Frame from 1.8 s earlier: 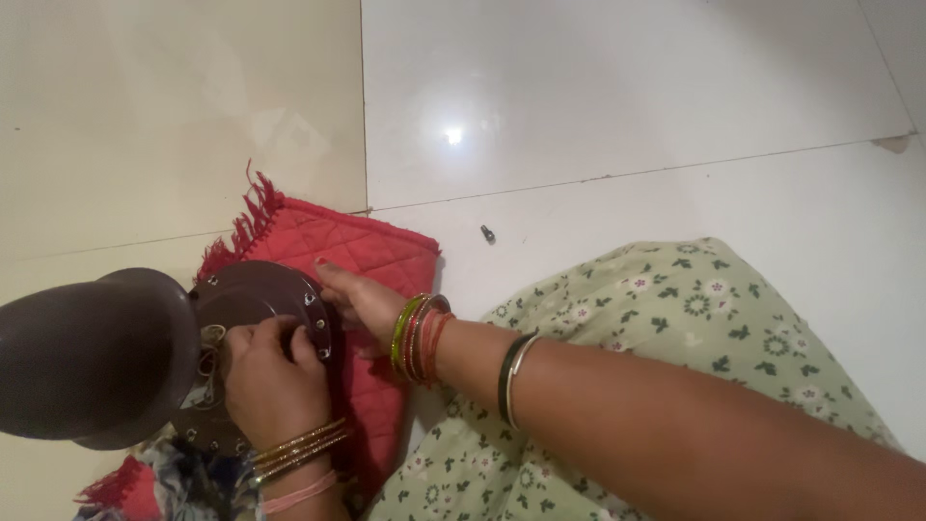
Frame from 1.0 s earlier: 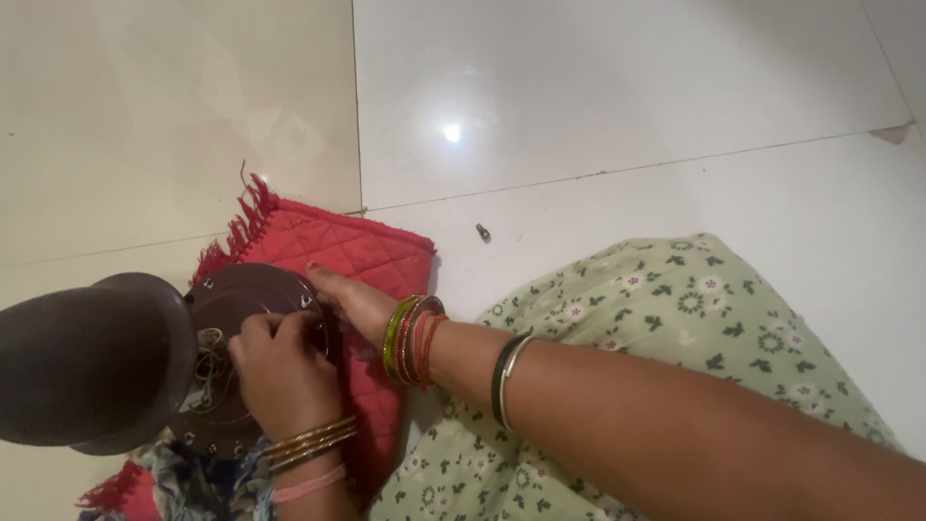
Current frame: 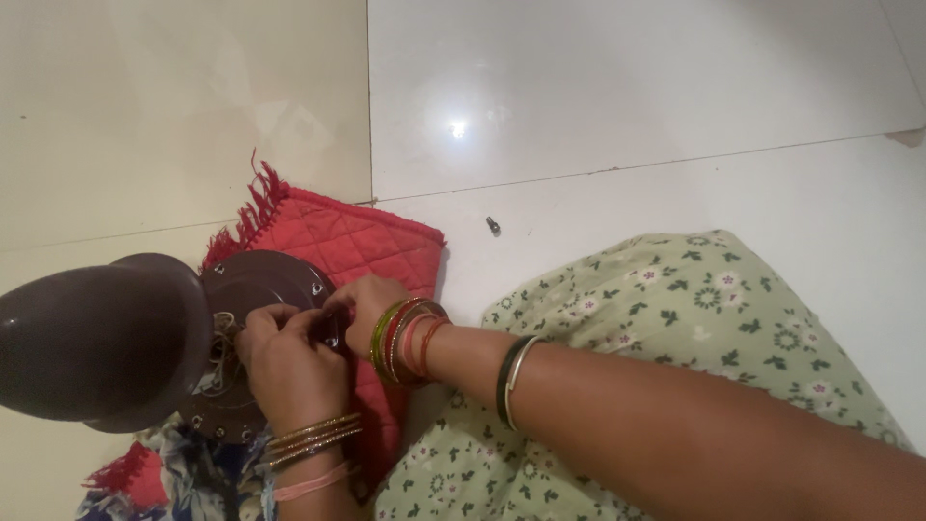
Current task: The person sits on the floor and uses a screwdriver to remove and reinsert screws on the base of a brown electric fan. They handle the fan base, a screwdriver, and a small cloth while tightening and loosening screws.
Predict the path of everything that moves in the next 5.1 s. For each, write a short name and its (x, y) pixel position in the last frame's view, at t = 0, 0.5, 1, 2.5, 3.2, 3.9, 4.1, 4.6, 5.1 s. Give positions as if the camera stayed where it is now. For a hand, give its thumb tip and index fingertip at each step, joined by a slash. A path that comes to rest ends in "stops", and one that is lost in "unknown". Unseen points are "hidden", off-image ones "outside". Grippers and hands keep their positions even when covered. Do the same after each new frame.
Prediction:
yellow-handled screwdriver: hidden hidden hidden (325, 425) (179, 300) (16, 303) outside (29, 299) (52, 282)
blue and white patterned cloth: (203, 473) (203, 473) (214, 470) outside stops
brown ceiling fan motor assembly: (166, 344) (141, 356) (171, 322) (158, 337) (218, 343) (198, 381) (198, 381) (214, 364) (230, 348)
left hand: (314, 335)/(324, 317) (314, 332)/(313, 306) (200, 431)/(213, 429) (321, 443)/(318, 420) (194, 317)/(149, 284) outside outside (54, 245)/outside (66, 220)/outside
right hand: (358, 326)/(327, 312) (342, 319)/(326, 320) (339, 328)/(339, 339) (322, 368)/(323, 359) (284, 335)/(262, 339) (359, 269)/(344, 259) (368, 255)/(362, 277) (363, 245)/(356, 285) (363, 248)/(356, 287)

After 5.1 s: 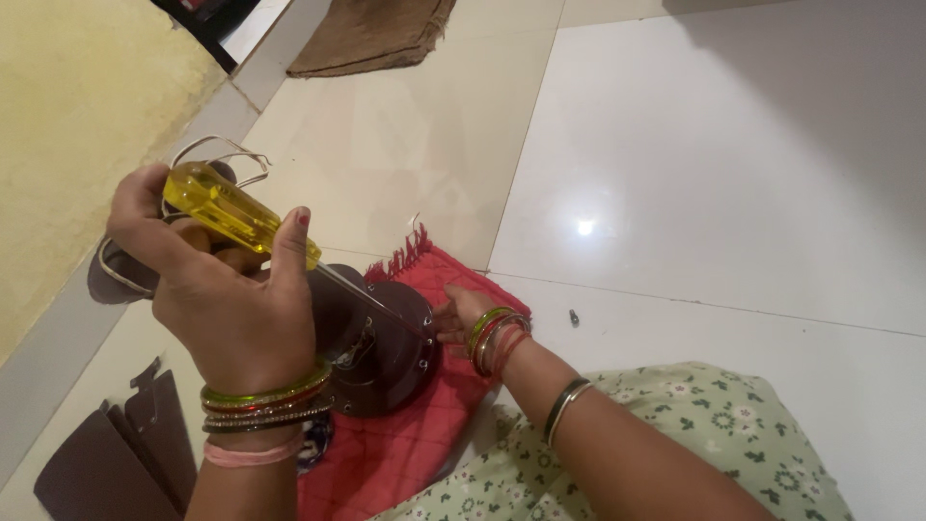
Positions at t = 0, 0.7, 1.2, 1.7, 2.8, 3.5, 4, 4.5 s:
yellow-handled screwdriver: (287, 243) (298, 248) (301, 252) (295, 259) (303, 273) (315, 261) (305, 247) (311, 261)
left hand: (304, 212)/(159, 179) (299, 236)/(204, 150) (277, 196)/(220, 162) (243, 220)/(229, 165) (276, 213)/(232, 181) (308, 215)/(226, 203) (259, 207)/(234, 151) (283, 209)/(229, 184)
right hand: (447, 287)/(430, 316) (399, 324)/(383, 302) (396, 321)/(392, 309) (362, 312)/(350, 293) (354, 312)/(348, 301) (361, 300)/(352, 286) (371, 309)/(364, 295) (377, 314)/(364, 305)

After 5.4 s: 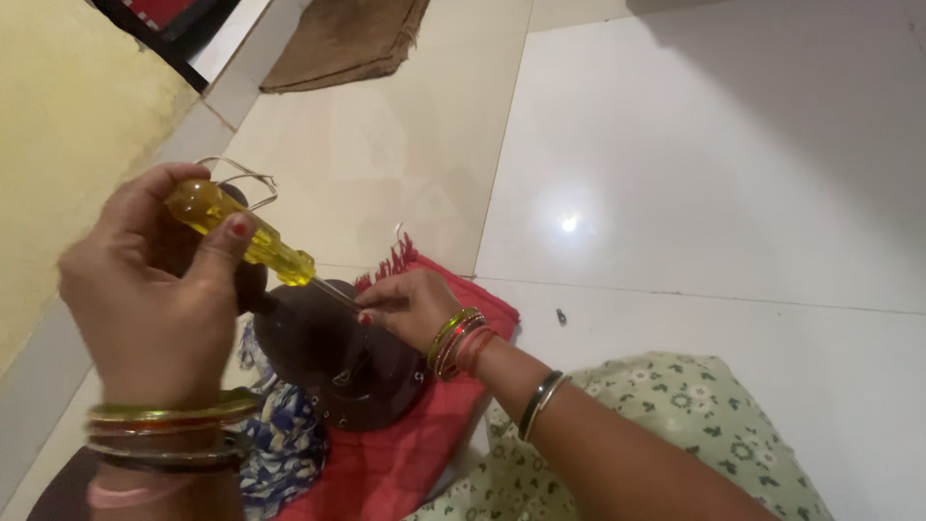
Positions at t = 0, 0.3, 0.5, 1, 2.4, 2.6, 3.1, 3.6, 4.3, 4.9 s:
yellow-handled screwdriver: (282, 259) (285, 260) (285, 264) (278, 265) (262, 314) (269, 317) (274, 323) (273, 319) (283, 288) (284, 309)
brown ceiling fan motor assembly: (318, 337) (318, 337) (318, 337) (318, 337) (319, 368) (325, 365) (318, 369) (309, 358) (320, 383) (320, 383)
left hand: (244, 218)/(210, 172) (244, 226)/(220, 165) (269, 216)/(204, 177) (225, 231)/(214, 182) (205, 281)/(181, 239) (219, 288)/(191, 245) (226, 258)/(200, 251) (218, 241)/(198, 234) (249, 265)/(251, 230) (266, 262)/(225, 256)
right hand: (368, 316)/(358, 303) (366, 318)/(354, 308) (368, 317)/(358, 304) (377, 319)/(365, 308) (427, 308)/(415, 311) (423, 311)/(409, 315) (422, 318)/(406, 318) (415, 325)/(402, 317) (297, 302)/(288, 263) (281, 288)/(271, 257)

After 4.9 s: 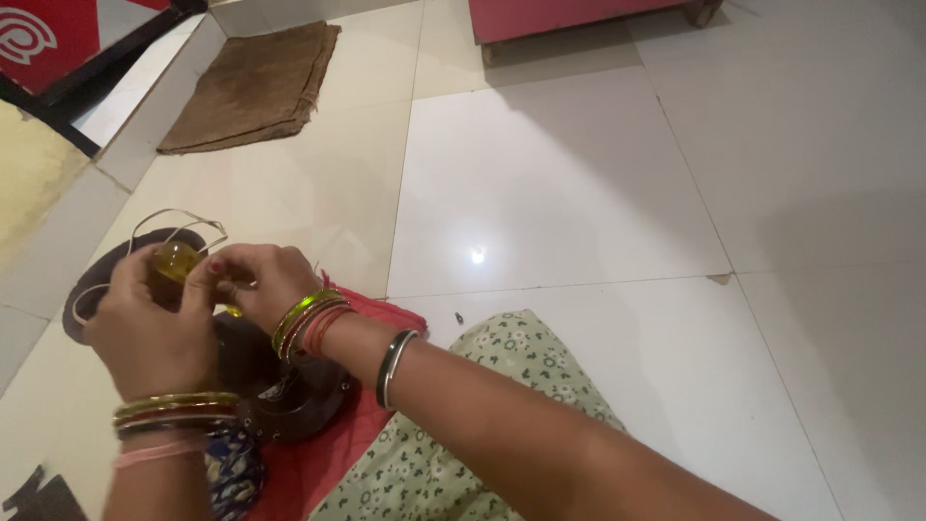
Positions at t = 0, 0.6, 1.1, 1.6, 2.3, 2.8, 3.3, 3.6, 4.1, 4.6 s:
yellow-handled screwdriver: (220, 298) (227, 293) (229, 318) (217, 311) (191, 337) (193, 329) (218, 314) (225, 310) (190, 350) (201, 342)
brown ceiling fan motor assembly: (253, 365) (253, 365) (253, 365) (253, 365) (266, 317) (264, 314) (251, 320) stops
left hand: (208, 256)/(173, 255) (205, 272)/(204, 246) (205, 277)/(168, 262) (194, 277)/(182, 255) (157, 334)/(92, 313) (154, 310)/(81, 306) (201, 285)/(172, 278) (205, 287)/(192, 279) (96, 331)/(50, 308) (95, 320)/(103, 302)
right hand: (216, 285)/(206, 261) (218, 304)/(234, 273) (225, 311)/(208, 281) (213, 319)/(229, 291) (342, 344)/(355, 338) (337, 343)/(354, 331) (337, 353)/(350, 325) (337, 351)/(353, 318) (343, 347)/(355, 316) (343, 350)/(362, 309)

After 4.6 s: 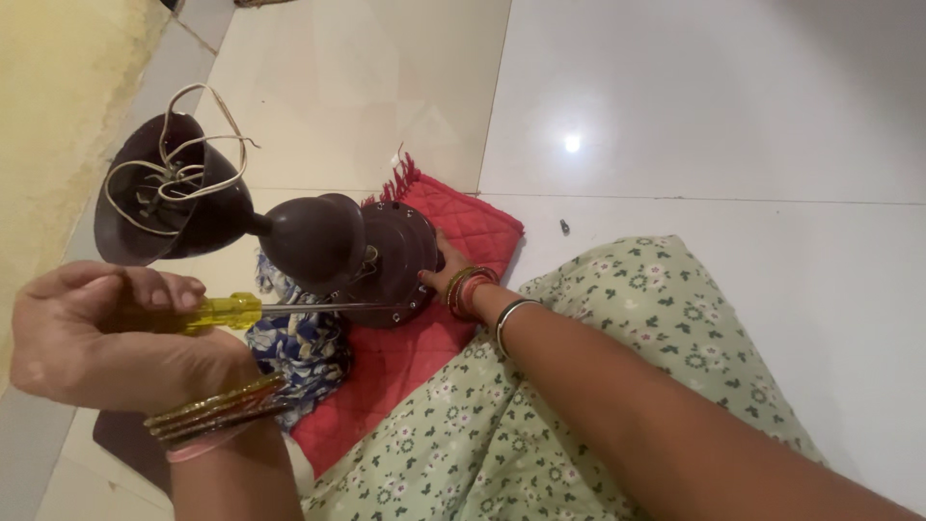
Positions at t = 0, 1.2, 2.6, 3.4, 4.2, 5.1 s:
yellow-handled screwdriver: (234, 310) (231, 297) (228, 292) (246, 281) (243, 287) (211, 315)
brown ceiling fan motor assembly: (324, 245) (325, 240) (326, 239) (327, 243) (336, 237) (334, 229)
left hand: (97, 294)/(98, 273) (76, 239)/(119, 272) (76, 250)/(128, 282) (105, 209)/(157, 262) (129, 227)/(146, 270) (79, 274)/(73, 293)
right hand: (421, 275)/(440, 227) (419, 275)/(438, 226) (408, 272)/(428, 249) (416, 268)/(447, 219) (425, 266)/(442, 217) (422, 271)/(446, 226)

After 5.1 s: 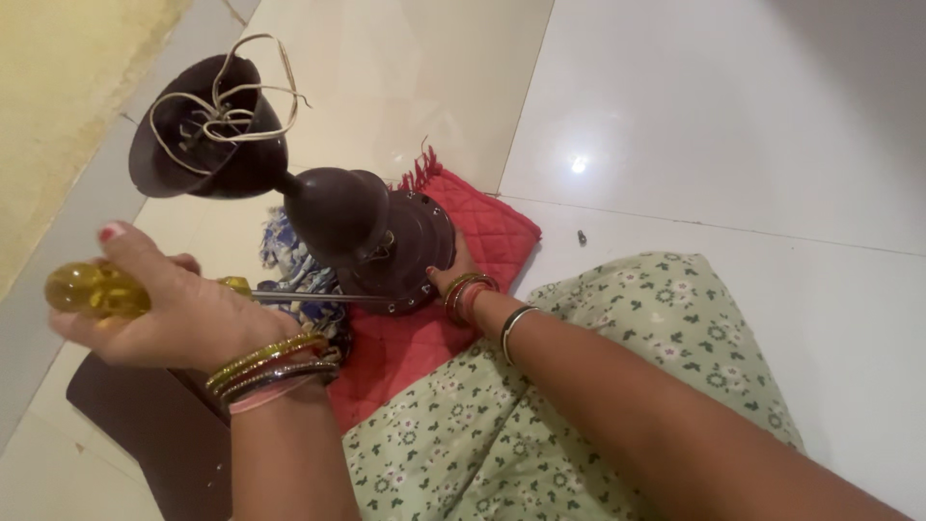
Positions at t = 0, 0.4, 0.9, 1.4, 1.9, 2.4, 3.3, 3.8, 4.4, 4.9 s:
yellow-handled screwdriver: (226, 292) (236, 260) (228, 275) (233, 274) (244, 271) (249, 270) (256, 262) (253, 269) (246, 274) (248, 277)
left hand: (99, 236)/(88, 256) (123, 197)/(131, 205) (65, 210)/(112, 230) (73, 217)/(120, 237) (85, 203)/(129, 229) (96, 200)/(138, 224) (102, 201)/(154, 216) (112, 204)/(153, 225) (101, 211)/(161, 242) (125, 210)/(168, 251)
right hand: (427, 270)/(455, 227) (421, 276)/(455, 236) (419, 264)/(451, 249) (421, 264)/(454, 245) (422, 266)/(453, 251) (421, 266)/(456, 252) (405, 258)/(458, 224) stops

